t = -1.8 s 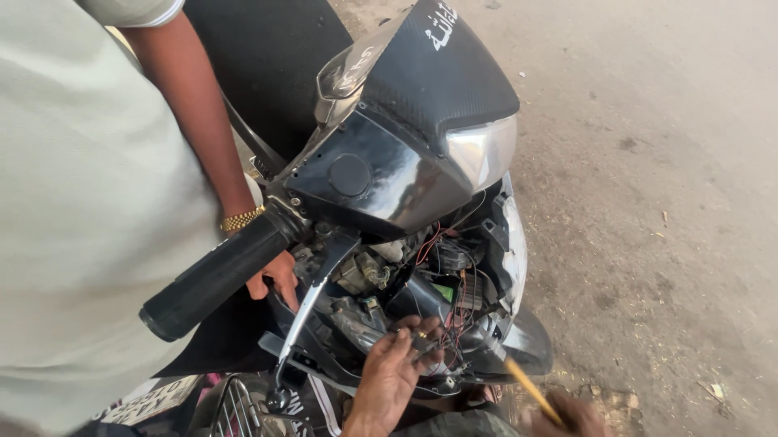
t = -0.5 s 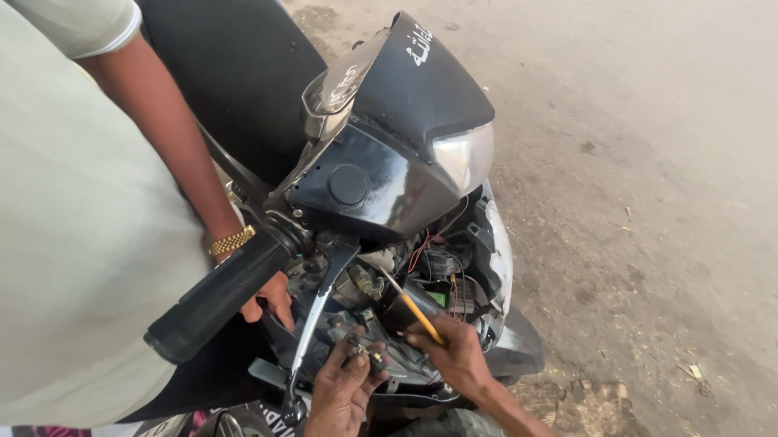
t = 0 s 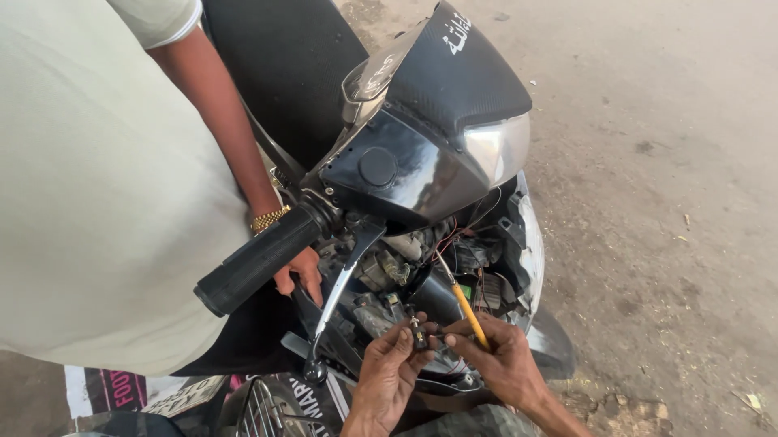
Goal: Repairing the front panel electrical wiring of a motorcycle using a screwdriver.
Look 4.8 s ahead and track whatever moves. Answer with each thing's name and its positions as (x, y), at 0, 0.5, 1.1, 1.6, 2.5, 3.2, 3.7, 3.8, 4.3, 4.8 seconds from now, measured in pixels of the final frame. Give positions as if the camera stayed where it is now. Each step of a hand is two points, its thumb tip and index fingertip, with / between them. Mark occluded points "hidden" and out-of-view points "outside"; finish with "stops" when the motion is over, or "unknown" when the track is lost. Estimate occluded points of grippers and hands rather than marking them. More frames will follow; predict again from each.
yellow screwdriver with green handle: (478, 331) (468, 336) (472, 332) (477, 331) (481, 333) (483, 332) (481, 331) (481, 331) (527, 413) (516, 419)
small black electrical switch: (419, 336) (426, 342) (430, 340) (435, 342) (438, 352) (437, 356) (435, 355) (435, 354) (418, 347) (413, 345)
left hand: (408, 329)/(422, 318) (410, 332)/(435, 323) (420, 333)/(437, 325) (421, 332)/(439, 329) (430, 343)/(440, 341) (430, 347)/(439, 348) (427, 346)/(434, 343) (426, 346)/(435, 343) (414, 340)/(422, 334) (410, 341)/(416, 332)
right hand: (450, 343)/(446, 336) (445, 349)/(440, 330) (447, 346)/(444, 335) (450, 344)/(447, 337) (456, 350)/(456, 342) (454, 356)/(456, 347) (451, 354)/(455, 348) (452, 354)/(455, 345) (540, 428)/(538, 401) (521, 432)/(527, 412)

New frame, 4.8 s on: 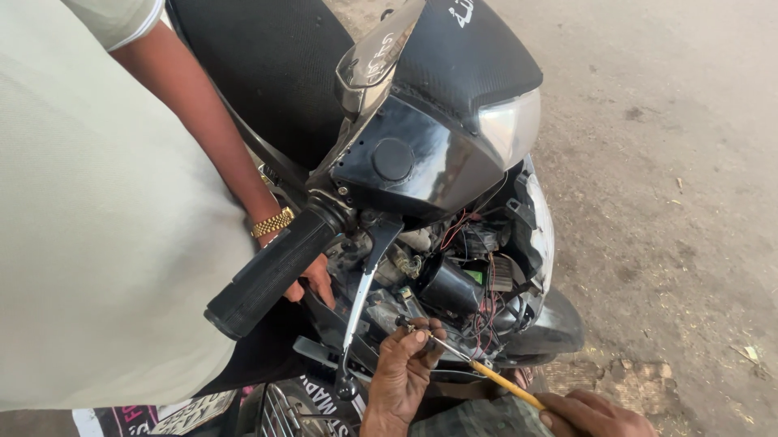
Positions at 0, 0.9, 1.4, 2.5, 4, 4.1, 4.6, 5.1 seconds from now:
small black electrical switch: (423, 337) (427, 338) (427, 338) (425, 337) (431, 334) (434, 327) (435, 308) (435, 318)
left hand: (420, 333)/(424, 323) (430, 336)/(432, 327) (431, 337)/(432, 327) (425, 333)/(428, 329) (446, 335)/(445, 326) (447, 330)/(447, 322) (425, 297)/(435, 301) (424, 310)/(432, 308)
right hand: (538, 412)/(542, 392) (550, 407)/(558, 406) (547, 411)/(546, 392) (539, 399)/(544, 383) (527, 400)/(531, 414) (535, 404)/(539, 420) outside/(594, 424) outside/(563, 406)

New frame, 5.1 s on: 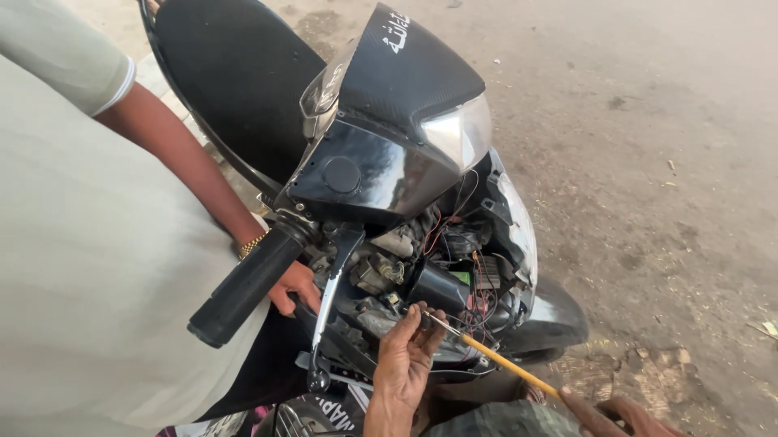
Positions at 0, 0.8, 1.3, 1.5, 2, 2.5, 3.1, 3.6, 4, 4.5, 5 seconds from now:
yellow screwdriver with green handle: (530, 378) (534, 375) (535, 372) (536, 373) (539, 381) (545, 385) (548, 374) (545, 378) (544, 380) (542, 373) (518, 321)
small black electrical switch: (424, 317) (427, 322) (427, 319) (429, 319) (430, 318) (435, 317) (434, 319) (432, 317) (433, 317) (429, 315) (460, 334)
left hand: (413, 310)/(422, 308) (419, 311)/(423, 310) (421, 307)/(423, 310) (421, 308)/(423, 310) (420, 307)/(426, 310) (424, 307)/(429, 308) (426, 308)/(432, 311) (425, 305)/(426, 308) (425, 304)/(428, 307) (421, 303)/(425, 308) (456, 338)/(457, 323)
right hand: outside/(568, 395) outside/(571, 393) outside/(568, 394) (592, 422)/(575, 389) (596, 427)/(582, 395) (602, 416)/(594, 400) (605, 423)/(603, 394) (596, 415)/(608, 387) (601, 415)/(608, 406) (590, 413)/(606, 398) (486, 342)/(487, 341)

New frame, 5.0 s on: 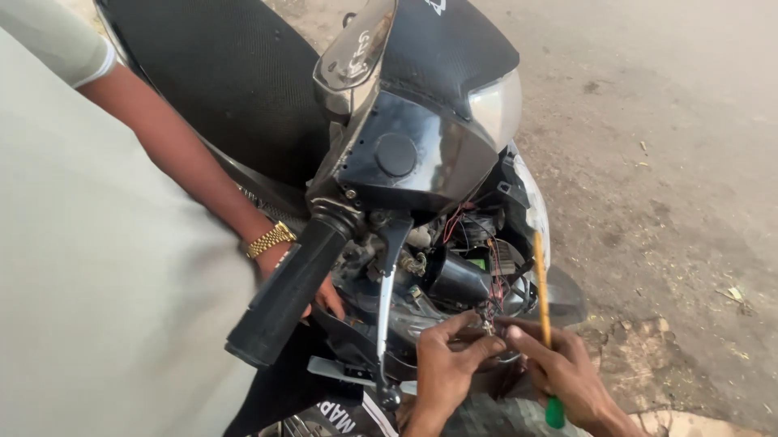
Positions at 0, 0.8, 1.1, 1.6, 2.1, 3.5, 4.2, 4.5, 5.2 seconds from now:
yellow screwdriver with green handle: (545, 313) (496, 266) (496, 267) (488, 267) (486, 267) (518, 321) (527, 359) (527, 362) (534, 375)
small black electrical switch: (489, 330) (446, 277) (443, 279) (434, 281) stops
left hand: (493, 336)/(489, 319) (407, 309)/(412, 293) (420, 300)/(417, 288) (421, 294)/(414, 291) (422, 296)/(414, 291) (432, 270)/(426, 280) stops
right hand: (515, 336)/(510, 335) (462, 280)/(456, 282) (454, 281)/(449, 281) (444, 285)/(441, 283) (442, 287)/(439, 284) (522, 362)/(523, 335) outside/(573, 385) outside/(571, 386) (588, 426)/(600, 420)

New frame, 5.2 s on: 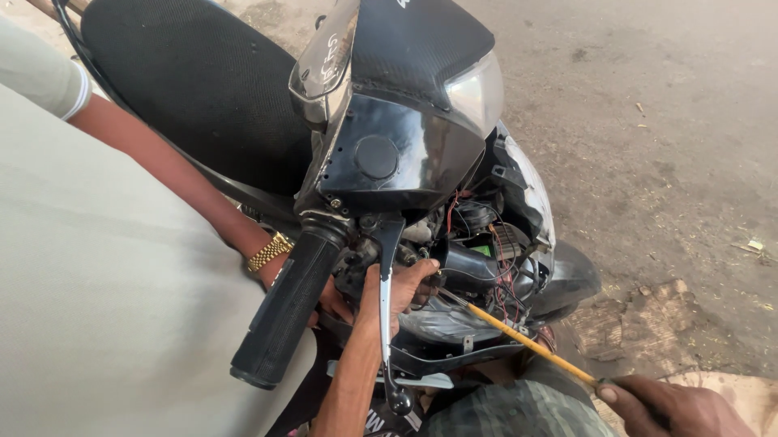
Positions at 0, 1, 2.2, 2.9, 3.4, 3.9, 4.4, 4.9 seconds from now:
yellow screwdriver with green handle: (550, 356) (542, 349) (539, 338) (527, 338) stops
small black electrical switch: (430, 279) (431, 277) (424, 268) stops
left hand: (435, 267)/(432, 278) (434, 265)/(427, 277) (426, 255)/(418, 274) (424, 251)/(416, 268) (421, 249)/(411, 268) (422, 248)/(418, 253) (424, 249)/(422, 239) (423, 246)/(414, 259)
right hand: (610, 401)/(621, 393) (593, 389)/(606, 380) (589, 392)/(597, 355) (572, 382)/(578, 374) (571, 388)/(578, 361) stops

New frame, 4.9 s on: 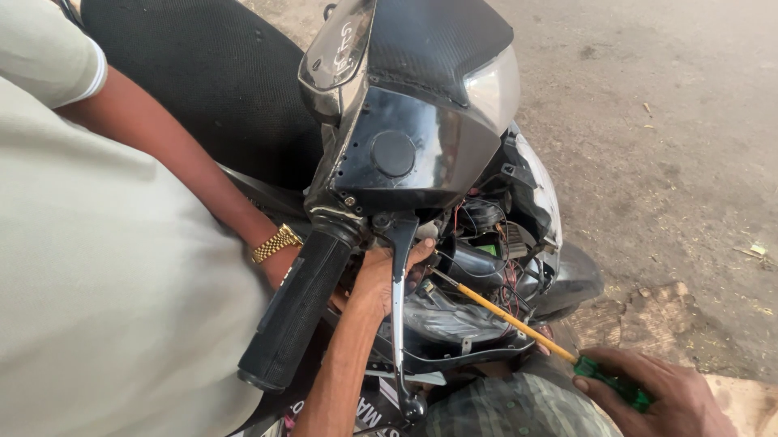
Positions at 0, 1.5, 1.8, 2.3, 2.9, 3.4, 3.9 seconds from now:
yellow screwdriver with green handle: (536, 336) (533, 341) (533, 341) (532, 341) (525, 344) (566, 358) (456, 392)
small black electrical switch: (429, 261) (429, 262) (429, 263) (430, 263) (430, 261) (412, 269) hidden
left hand: (431, 242)/(421, 255) (432, 244)/(424, 256) (431, 244)/(423, 257) (431, 243)/(422, 256) (430, 244)/(431, 257) (426, 281)/(392, 264) (485, 388)/(472, 382)
right hand: (579, 388)/(588, 359) (574, 389)/(580, 366) (578, 390)/(581, 365) (574, 387)/(579, 362) (574, 377)/(578, 377) (611, 389)/(607, 367) unknown

